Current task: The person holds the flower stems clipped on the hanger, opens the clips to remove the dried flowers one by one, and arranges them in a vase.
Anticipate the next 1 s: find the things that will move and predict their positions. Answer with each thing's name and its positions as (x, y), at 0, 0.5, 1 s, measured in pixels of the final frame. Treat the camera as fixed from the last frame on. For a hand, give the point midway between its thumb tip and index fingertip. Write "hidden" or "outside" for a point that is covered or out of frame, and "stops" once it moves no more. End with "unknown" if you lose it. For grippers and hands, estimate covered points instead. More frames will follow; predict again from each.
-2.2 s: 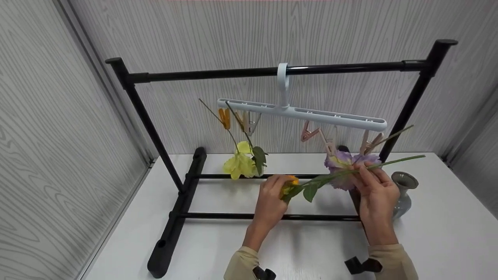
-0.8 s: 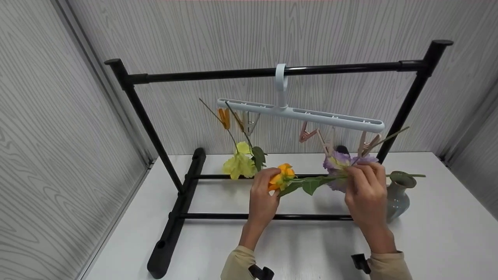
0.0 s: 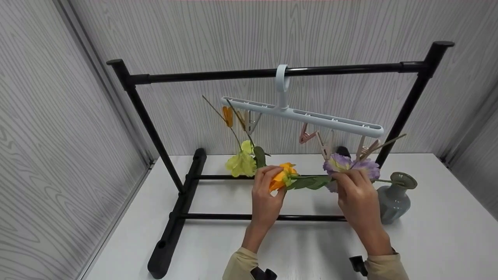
orange rose with leafy stem: (304, 179) (307, 179) (309, 169)
right hand: (334, 174) (340, 173) (348, 171)

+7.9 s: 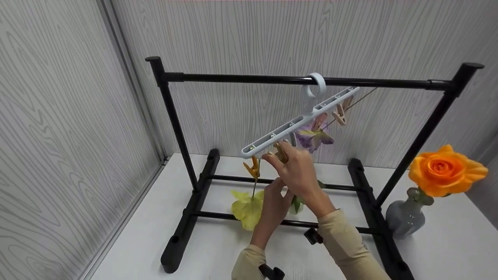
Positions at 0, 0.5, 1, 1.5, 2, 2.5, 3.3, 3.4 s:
white rose with leafy stem: hidden (288, 192) (303, 182) (313, 184) (323, 185) (323, 184) (331, 187) (331, 187)

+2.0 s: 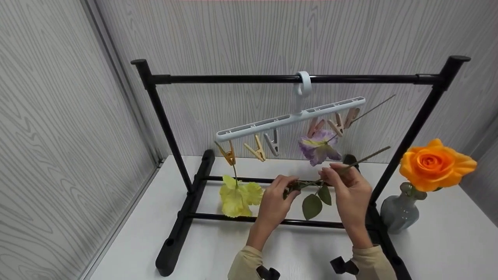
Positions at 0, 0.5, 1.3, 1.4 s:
right hand: (325, 165) (330, 175) (335, 175) (336, 175)

